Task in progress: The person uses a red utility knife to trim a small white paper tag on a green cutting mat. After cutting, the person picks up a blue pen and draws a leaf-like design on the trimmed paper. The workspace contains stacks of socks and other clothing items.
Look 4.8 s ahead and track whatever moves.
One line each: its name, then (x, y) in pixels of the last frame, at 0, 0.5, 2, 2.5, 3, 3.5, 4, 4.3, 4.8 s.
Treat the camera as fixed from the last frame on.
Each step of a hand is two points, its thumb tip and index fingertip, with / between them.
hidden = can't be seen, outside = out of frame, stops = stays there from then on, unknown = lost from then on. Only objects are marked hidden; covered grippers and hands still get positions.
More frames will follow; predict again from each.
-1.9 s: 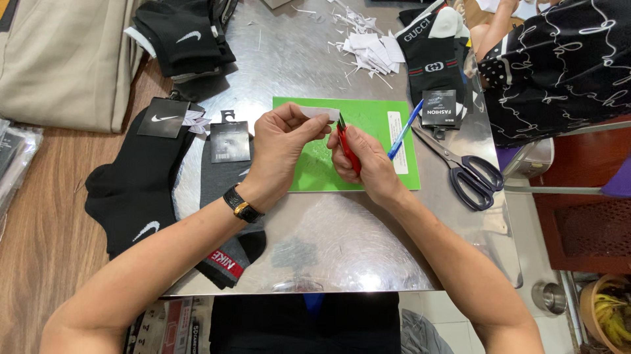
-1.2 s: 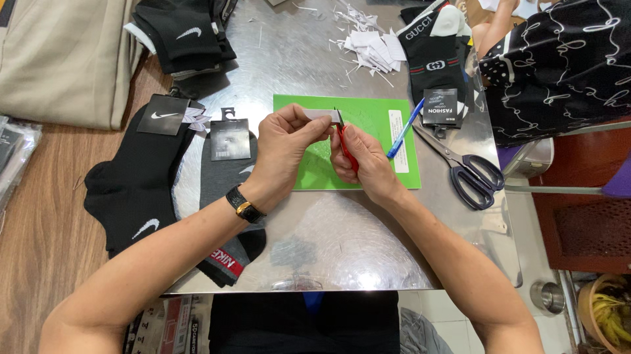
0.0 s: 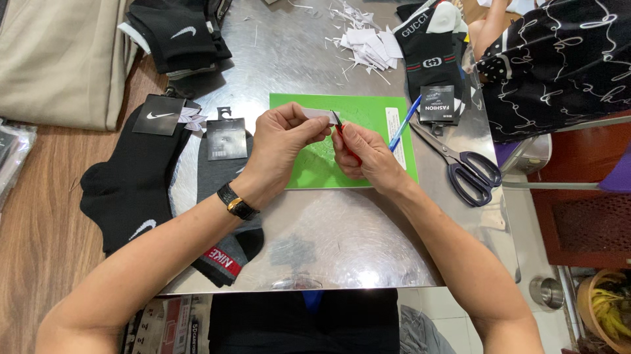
small white paper cutout: (318, 116) (320, 119) (274, 70) (238, 33) (192, 3) (325, 103) (329, 122) (330, 125) (327, 130)
red thread snips: (345, 138) (346, 135) (353, 137) (361, 44) (280, 28) (356, 105) (364, 122) (365, 126) (359, 132)
left hand: (322, 119)/(315, 126) (324, 123)/(319, 128) (278, 71)/(277, 84) (239, 32)/(241, 47) (200, 2)/(202, 8) (329, 112)/(324, 114) (331, 129)/(331, 118) (332, 131)/(331, 122) (331, 138)/(330, 125)
right hand: (352, 127)/(341, 151) (352, 131)/(349, 155) (352, 116)/(346, 144) (360, 23)/(345, 49) outside/(266, 5) (335, 105)/(337, 118) (348, 124)/(342, 139) (349, 123)/(344, 141) (342, 131)/(340, 141)

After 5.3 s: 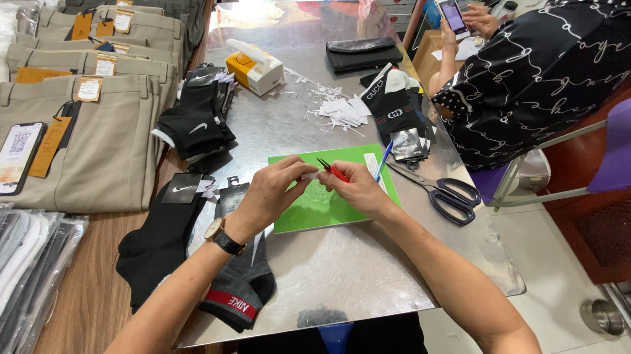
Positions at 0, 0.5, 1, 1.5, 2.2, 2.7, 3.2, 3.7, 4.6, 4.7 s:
small white paper cutout: (310, 175) (309, 177) (313, 174) (314, 177) (326, 185) (329, 198) (329, 193) (331, 193) (327, 182) (327, 181)
red thread snips: (334, 171) (334, 172) (336, 168) (335, 170) (337, 167) (355, 124) (345, 127) stops
blue ballpoint pen: (382, 163) (382, 163) (382, 163) (382, 163) (382, 163) (382, 163) (382, 163) (390, 145) (370, 155) (370, 161)
left hand: (308, 181)/(314, 171) (315, 183)/(316, 170) (316, 181)/(319, 172) (316, 183)/(322, 170) (324, 190)/(329, 181) (320, 201)/(318, 201) (330, 223)/(324, 194) (330, 233)/(328, 196) (334, 226)/(329, 186) (334, 225)/(328, 185)
right hand: (320, 174)/(321, 183) (321, 177)/(322, 181) (325, 169)/(330, 184) (325, 174)/(326, 181) (328, 172)/(334, 185) (350, 128)/(353, 133) (393, 158)/(378, 152) (390, 154)/(395, 144) (343, 173)/(347, 168) (343, 177)/(347, 173)

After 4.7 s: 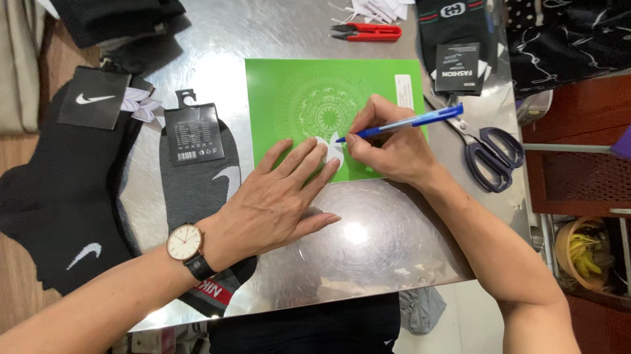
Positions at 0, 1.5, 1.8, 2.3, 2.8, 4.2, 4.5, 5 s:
small white paper cutout: (332, 150) (320, 155) stops
blue ballpoint pen: (400, 124) (388, 137) (389, 135) (392, 139) (390, 134) (391, 134) stops
left hand: (336, 219)/(334, 158) (330, 225)/(323, 164) stops
right hand: (351, 138)/(359, 133) (335, 149)/(349, 143) (336, 148)/(349, 141) (339, 151)/(352, 144) (336, 146)/(351, 140) (338, 142)/(353, 138) stops

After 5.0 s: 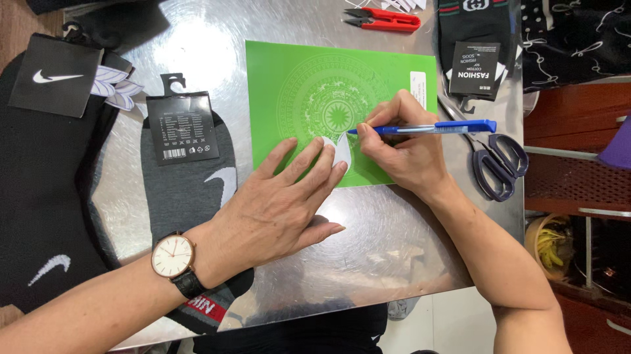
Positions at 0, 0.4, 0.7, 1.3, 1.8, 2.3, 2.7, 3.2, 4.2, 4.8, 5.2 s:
right hand: (358, 128)/(377, 127) (361, 127)/(378, 127) (359, 128)/(376, 126) (361, 130)/(377, 130) (361, 133)/(378, 132) (359, 133)/(373, 131) (360, 136)/(372, 134) (358, 141)/(374, 141) (357, 142)/(371, 140) (359, 147)/(374, 147) (359, 150)/(375, 147)

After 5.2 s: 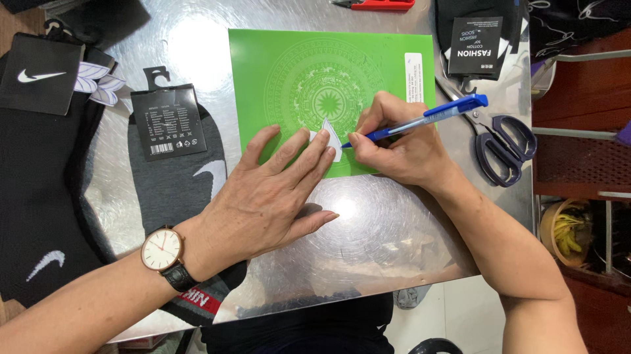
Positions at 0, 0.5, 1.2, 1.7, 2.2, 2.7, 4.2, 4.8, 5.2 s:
right hand: (352, 138)/(369, 135) (352, 143)/(369, 140) (351, 142)/(368, 140) (349, 140)/(368, 137) (354, 137)/(365, 131) (352, 138)/(367, 135) (352, 143)/(364, 137) (354, 154)/(367, 148) (355, 158)/(368, 151)

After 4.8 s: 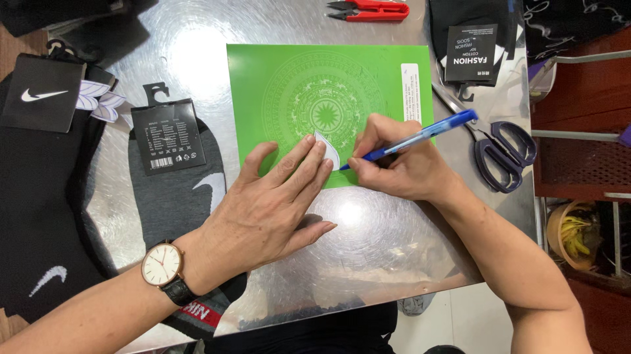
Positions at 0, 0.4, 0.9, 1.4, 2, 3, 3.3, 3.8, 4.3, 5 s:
small white paper cutout: (327, 151) (329, 152) (333, 167) (333, 161) stops
left hand: (330, 228)/(326, 161) (331, 229)/(323, 162) (327, 246)/(327, 182) (330, 243)/(327, 175) stops
right hand: (353, 163)/(366, 157) (354, 167)/(367, 160) (355, 156)/(365, 145) (353, 157)/(363, 150) (351, 157)/(362, 150) (356, 152)/(370, 145) (351, 153)/(364, 147) (352, 151)/(367, 143) (351, 149)/(365, 142) (348, 144)/(363, 139)

